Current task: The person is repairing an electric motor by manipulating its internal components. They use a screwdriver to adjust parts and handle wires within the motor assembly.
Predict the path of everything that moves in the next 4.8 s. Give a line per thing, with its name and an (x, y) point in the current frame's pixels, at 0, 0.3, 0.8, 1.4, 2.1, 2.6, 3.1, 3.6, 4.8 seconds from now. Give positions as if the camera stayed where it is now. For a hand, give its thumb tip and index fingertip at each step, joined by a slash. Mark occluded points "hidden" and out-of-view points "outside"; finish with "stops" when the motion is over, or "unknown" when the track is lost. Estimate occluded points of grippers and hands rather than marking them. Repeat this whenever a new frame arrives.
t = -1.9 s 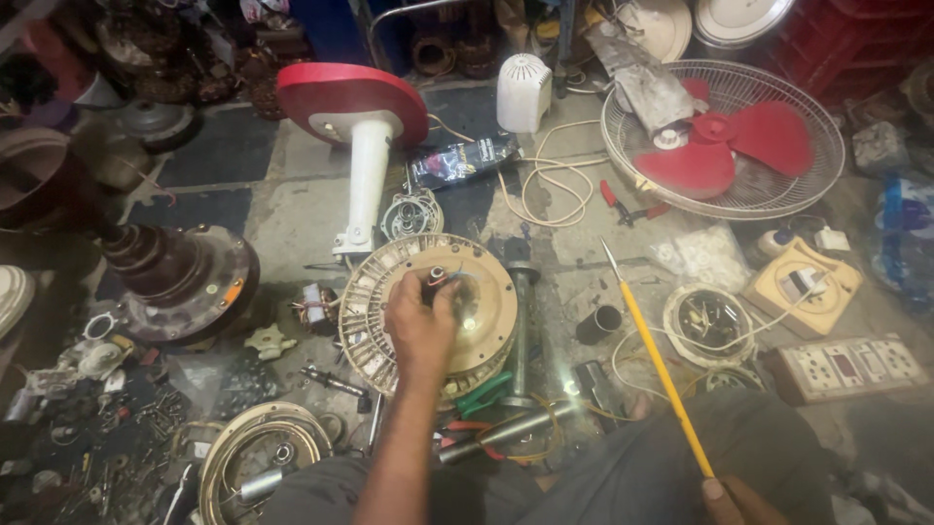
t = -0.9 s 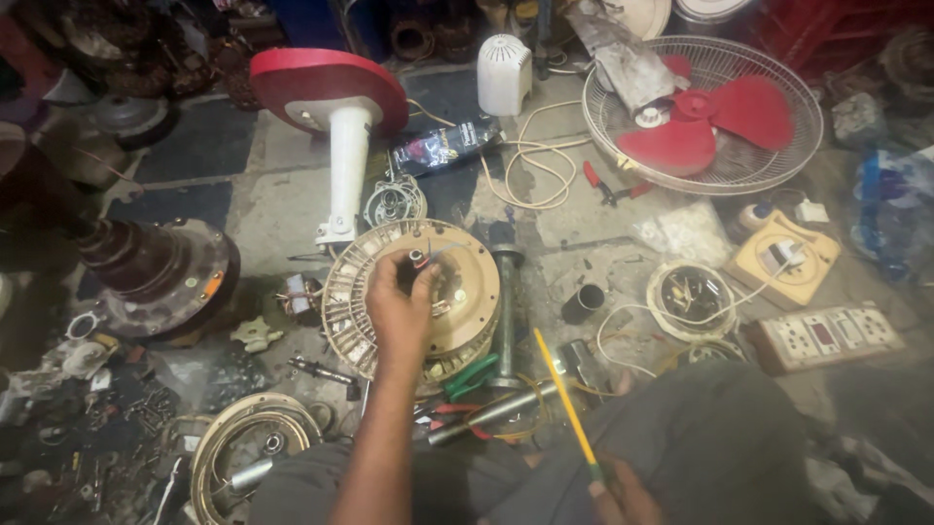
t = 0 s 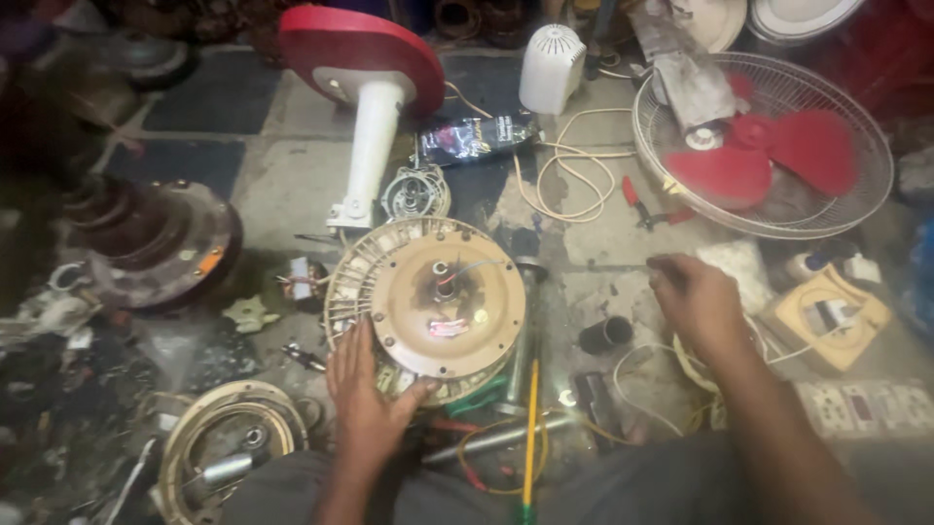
left hand: (427, 384)/(361, 323) (430, 373)/(370, 313) (422, 372)/(373, 317) (426, 382)/(357, 321) (414, 392)/(346, 330) (415, 388)/(348, 328) (456, 310)/(386, 248) (478, 283)/(452, 237) (438, 270)/(428, 215)
right hand: (654, 283)/(651, 266) (628, 291)/(621, 275) (613, 281)/(616, 272) (474, 360)/(470, 345) (427, 384)/(420, 372) (429, 385)/(422, 374) (526, 346)/(531, 312) (505, 379)/(539, 292) (533, 322)/(532, 292)

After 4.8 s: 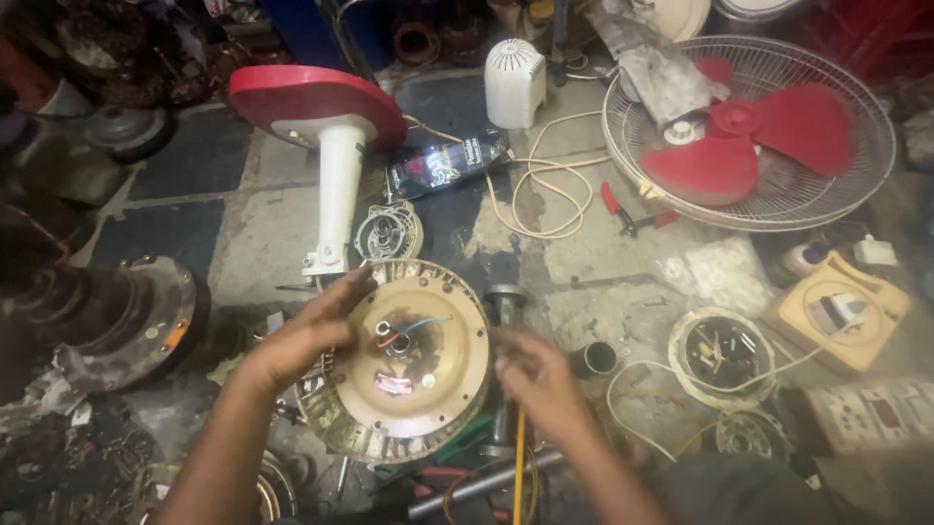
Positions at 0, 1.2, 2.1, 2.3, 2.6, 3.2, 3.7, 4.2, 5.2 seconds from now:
long yellow screwdriver with green handle: (520, 467) (520, 467) (520, 467) (520, 467) (520, 467) (531, 493) (627, 429) (536, 464) (527, 469)
left hand: (377, 323)/(372, 261) (362, 296)/(370, 300) (353, 303)/(355, 290) (329, 396)/(322, 388) (390, 453)/(388, 441) (398, 497)/(411, 491) (366, 477)/(375, 463) (364, 490)/(371, 477) (360, 495)/(369, 482)
right hand: (490, 361)/(492, 327) (539, 304)/(539, 297) (563, 310)/(565, 293) (536, 374)/(530, 348) (507, 411)/(511, 373) outside/(515, 482) (608, 510)/(594, 462) outside/(531, 520) outside/(520, 518)

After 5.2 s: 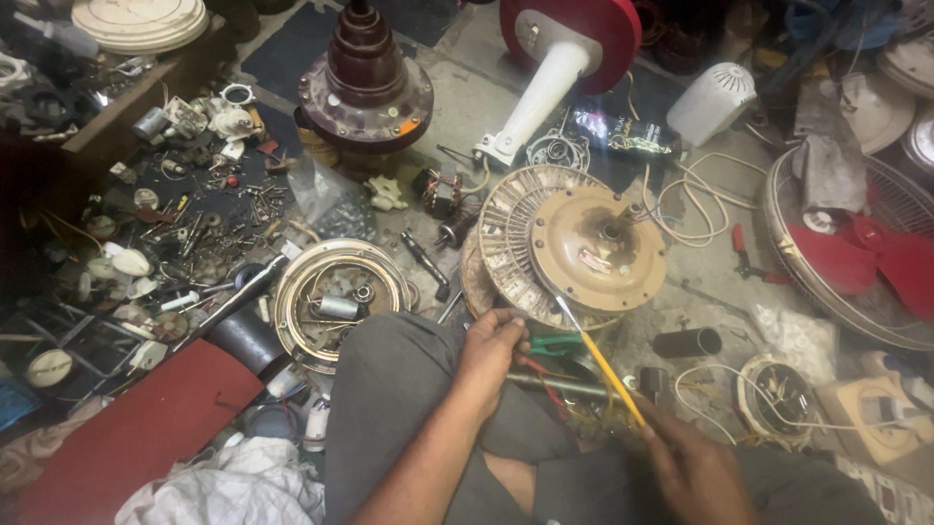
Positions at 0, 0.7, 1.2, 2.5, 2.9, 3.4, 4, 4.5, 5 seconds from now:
long yellow screwdriver with green handle: (616, 384) (616, 389) (601, 434) (668, 219) (611, 345) (680, 393) (645, 424) (631, 421) (588, 419)
round beige fan motor housing: (598, 249) (598, 249) (598, 249) (596, 245) (577, 244) (584, 253) (595, 253) (589, 253) (593, 244)
left hand: (519, 322)/(525, 317) (522, 315)/(534, 316) (557, 298)/(558, 299) (586, 281)/(539, 245) (537, 179)/(529, 164) (605, 263)/(570, 189) (640, 264)/(564, 221) (578, 214)/(527, 209) (574, 402)/(574, 381)
right hand: (649, 435)/(641, 398) (649, 444)/(644, 402) (640, 463)/(640, 431) (666, 226)/(670, 231) (620, 359)/(610, 364) (710, 416)/(683, 414) (674, 464)/(671, 424) (650, 472)/(655, 433) (603, 463)/(610, 425)

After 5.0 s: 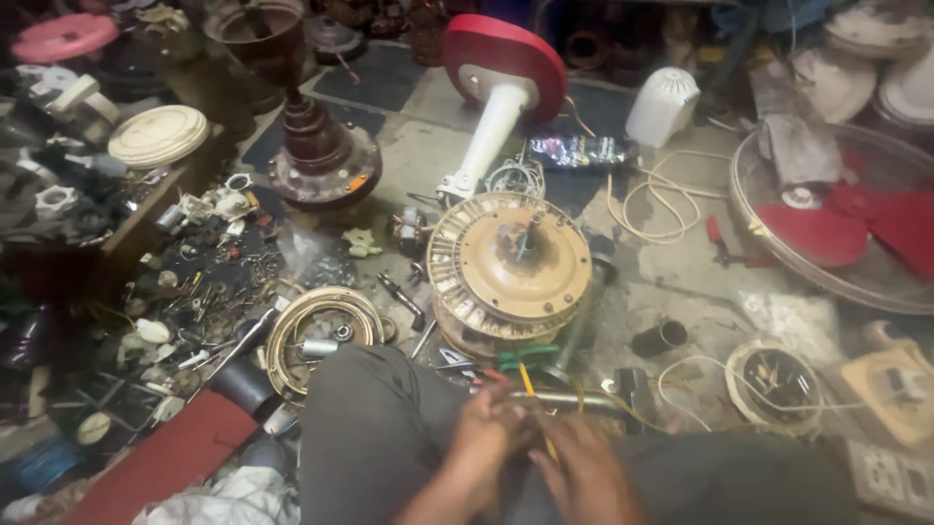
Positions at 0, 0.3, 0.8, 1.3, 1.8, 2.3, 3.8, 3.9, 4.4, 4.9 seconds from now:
long yellow screwdriver with green handle: (541, 423) (529, 391) (534, 402) stops
left hand: (514, 405)/(516, 386) (533, 412)/(546, 400) (500, 333)/(454, 282) (517, 322)/(449, 238) (517, 319)/(443, 236) (513, 318)/(441, 234) (509, 308)/(446, 232) (508, 309)/(446, 233) (508, 308)/(444, 229) (502, 306)/(442, 227)
right hand: (545, 460)/(542, 421) (547, 446)/(542, 423) (599, 364)/(601, 346) (590, 252)/(592, 240) (580, 255)/(579, 245) (545, 295)/(552, 289) (579, 265)/(580, 255) stops

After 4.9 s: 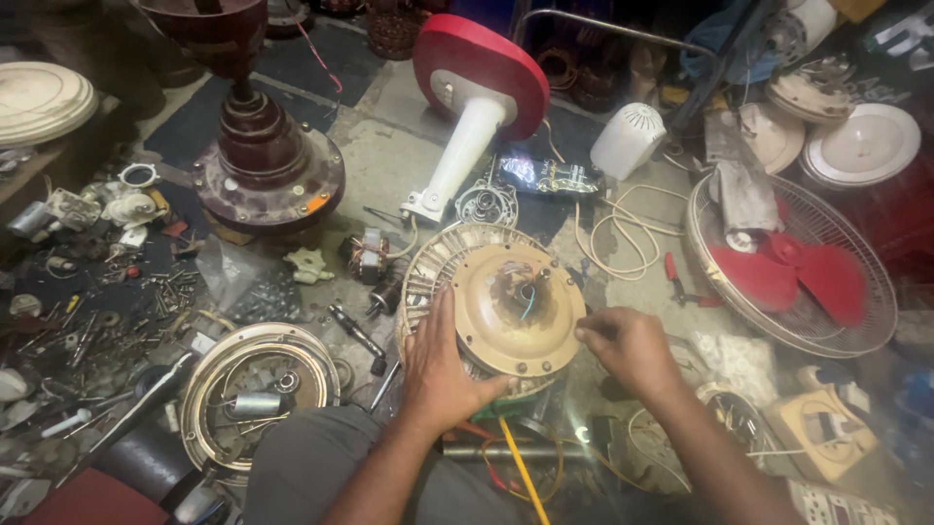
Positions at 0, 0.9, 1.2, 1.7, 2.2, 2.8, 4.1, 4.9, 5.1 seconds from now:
right hand: (583, 334)/(587, 324) (591, 349)/(589, 350) (573, 357)/(562, 357) (643, 341)/(652, 343) (570, 330)/(579, 321) (580, 338)/(582, 322) (570, 323)/(581, 304) (517, 272)/(537, 272) (519, 263)/(560, 285)

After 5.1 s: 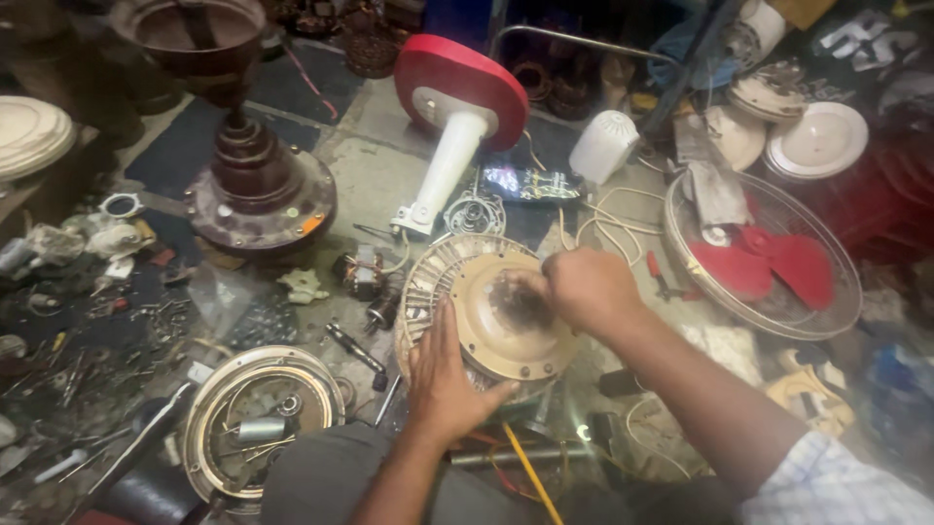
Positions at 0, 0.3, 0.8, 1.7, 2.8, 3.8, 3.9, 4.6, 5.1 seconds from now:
left hand: (512, 388)/(439, 298) (509, 391)/(441, 297) (505, 379)/(450, 304) (488, 331)/(469, 301) (555, 459)/(559, 456) (509, 364)/(457, 340) (502, 345)/(450, 320) (464, 282)/(460, 270) (464, 294)/(457, 270)
right hand: (526, 269)/(564, 288) (674, 256)/(682, 267) (628, 364)/(629, 349) (657, 310)/(661, 305) (576, 486)/(576, 469) (598, 452)/(598, 433) (608, 442)/(606, 426) (594, 341)/(593, 331) (581, 340)/(589, 336)

